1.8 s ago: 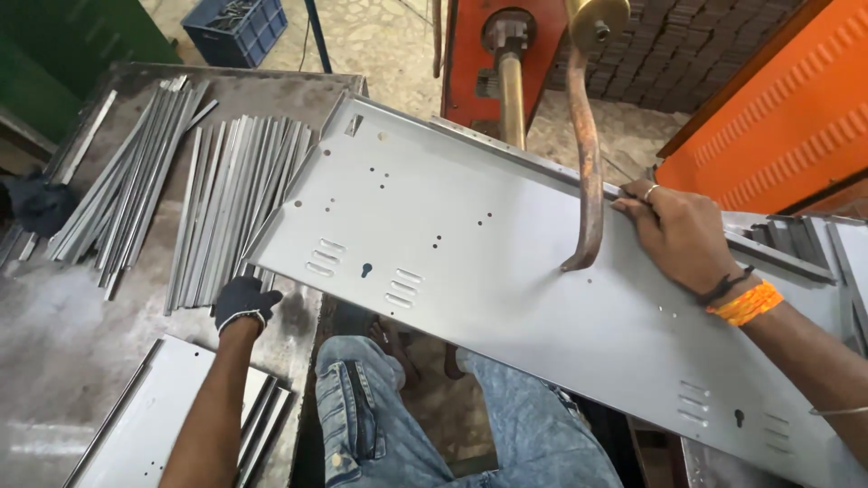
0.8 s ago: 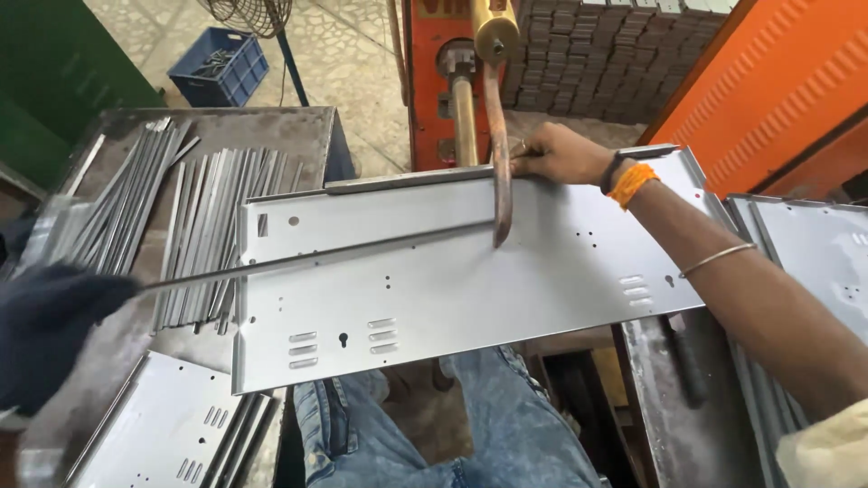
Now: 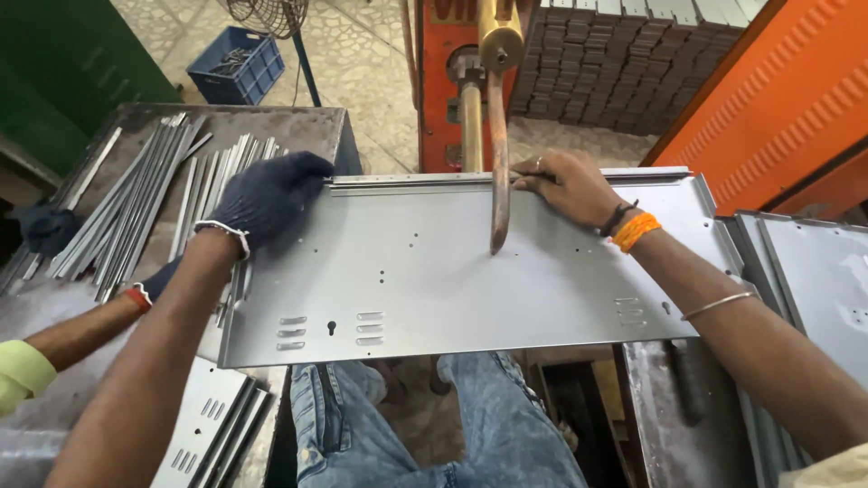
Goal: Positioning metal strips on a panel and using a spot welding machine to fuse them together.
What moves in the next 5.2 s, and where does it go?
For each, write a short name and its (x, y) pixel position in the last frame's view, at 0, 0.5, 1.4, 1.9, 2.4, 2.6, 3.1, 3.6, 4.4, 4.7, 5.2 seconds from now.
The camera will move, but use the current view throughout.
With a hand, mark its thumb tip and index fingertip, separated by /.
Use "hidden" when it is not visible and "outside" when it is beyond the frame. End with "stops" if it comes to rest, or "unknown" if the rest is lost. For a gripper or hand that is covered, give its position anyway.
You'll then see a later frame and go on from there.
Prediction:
grey louvered metal panel: (481, 267) (485, 268) (483, 266) (484, 271) (502, 327) (501, 323) (541, 326) (579, 330) (670, 325) (614, 322) (455, 312)
thin metal strip: (502, 186) (507, 187) (488, 185) (498, 187) (515, 234) (512, 232) (552, 231) (595, 235) (676, 233) (622, 230) (479, 220)
long metal spacer bar: (513, 176) (512, 178) (498, 177) (501, 180) (516, 227) (514, 224) (552, 225) (591, 228) (670, 228) (613, 223) (464, 213)
left hand: (321, 180)/(327, 172) (330, 189)/(328, 184) (313, 175)/(321, 160) (312, 196)/(323, 183) (325, 244)/(334, 226) (322, 247)/(333, 226) (364, 242)/(373, 225) (409, 243)/(412, 235) (479, 206)/(484, 215) (448, 225)/(422, 219) (305, 222)/(278, 206)
right hand: (521, 183)/(515, 170) (522, 184)/(519, 175) (508, 183)/(497, 174) (524, 186)/(533, 180) (544, 230)/(554, 227) (545, 232)/(552, 221) (569, 233)/(602, 229) (604, 243)/(628, 234) (686, 242)/(719, 242) (633, 232)/(665, 225) (563, 226)/(577, 226)

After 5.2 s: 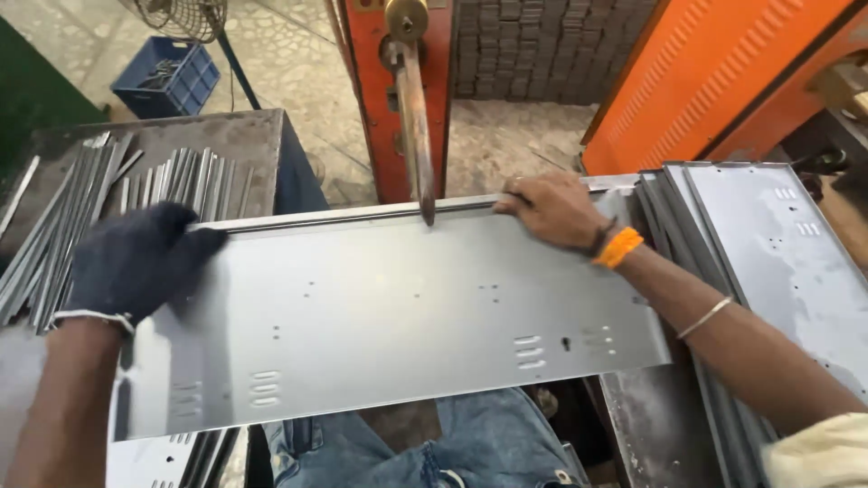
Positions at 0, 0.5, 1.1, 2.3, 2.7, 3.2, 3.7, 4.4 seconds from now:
grey louvered metal panel: (393, 309) (338, 342) (246, 342) (344, 445) (289, 484) outside (109, 436) (109, 436)
thin metal strip: (400, 214) (353, 240) (285, 235) (348, 349) (314, 371) outside outside hidden
long metal spacer bar: (400, 207) (356, 232) (278, 232) (353, 334) (355, 344) (499, 298) (439, 348) (758, 275)
left hand: (235, 241)/(204, 228) (401, 234)/(380, 232) (331, 239)/(301, 241) (394, 338)/(361, 335) (367, 360)/(349, 337) (51, 485)/(49, 485) (280, 384)/(291, 372) (620, 332)/(623, 333)
right hand: (499, 206)/(514, 204) (460, 219)/(484, 219) (476, 209)/(482, 201) (469, 327)/(474, 283) (428, 332)/(420, 310) (549, 310)/(550, 301) (499, 356)/(503, 348) (730, 301)/(770, 307)

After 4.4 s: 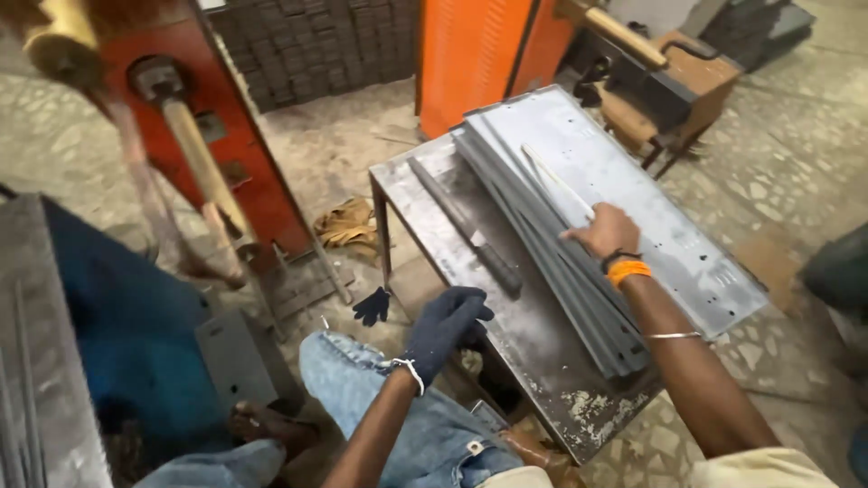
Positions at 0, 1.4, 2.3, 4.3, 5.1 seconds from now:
long metal spacer bar: (576, 199) (386, 163) (239, 202) (239, 194) (219, 207)
stained grey louvered metal panel: (617, 210) (282, 319) (297, 299) (296, 285) (286, 296)
thin metal strip: hidden hidden hidden (59, 372) (225, 215)
left hand: (476, 300)/(484, 298) (189, 387)/(195, 359) (41, 321)/(36, 299) unknown
right hand: (565, 229)/(594, 222) (411, 223)/(415, 227) (239, 205)/(250, 188) (235, 189)/(239, 185) (245, 205)/(241, 198)

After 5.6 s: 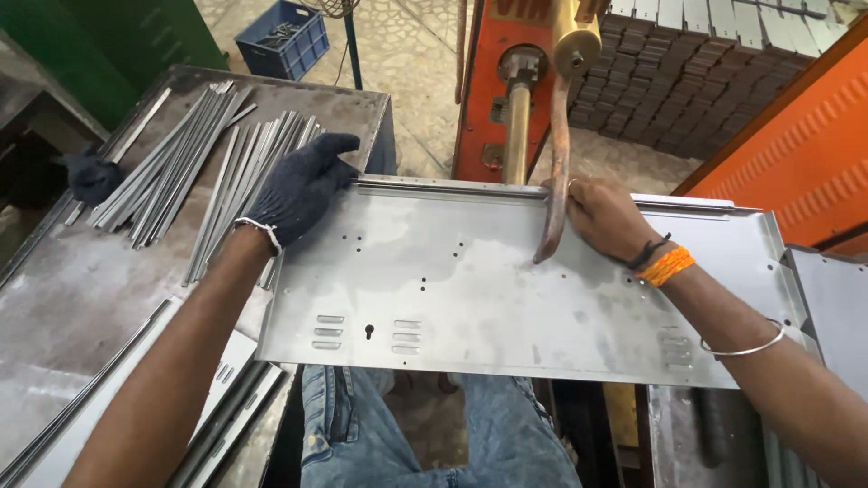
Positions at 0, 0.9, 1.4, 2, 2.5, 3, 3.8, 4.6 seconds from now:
long metal spacer bar: (542, 192) (546, 190) (557, 238) (619, 237) (637, 250) (706, 250) (543, 224) (477, 230)
stained grey louvered metal panel: (522, 282) (521, 282) (537, 338) (604, 341) (614, 351) (698, 351) (517, 330) (451, 330)
thin metal strip: (542, 201) (545, 198) (555, 246) (617, 245) (635, 259) (704, 259) (541, 232) (475, 238)
left hand: (348, 171)/(353, 146) (368, 184)/(364, 176) (373, 228)/(365, 213) (434, 225)/(428, 210) (453, 230)/(452, 221) (512, 192)/(520, 202) (373, 225)/(352, 209) (519, 247)/(498, 236)
right hand: (564, 198)/(553, 192) (575, 197)/(583, 196) (590, 243)/(606, 245) (647, 248)/(663, 244) (651, 263)/(676, 263) (712, 259)/(763, 275) (642, 243)/(657, 241) (584, 252)/(597, 251)

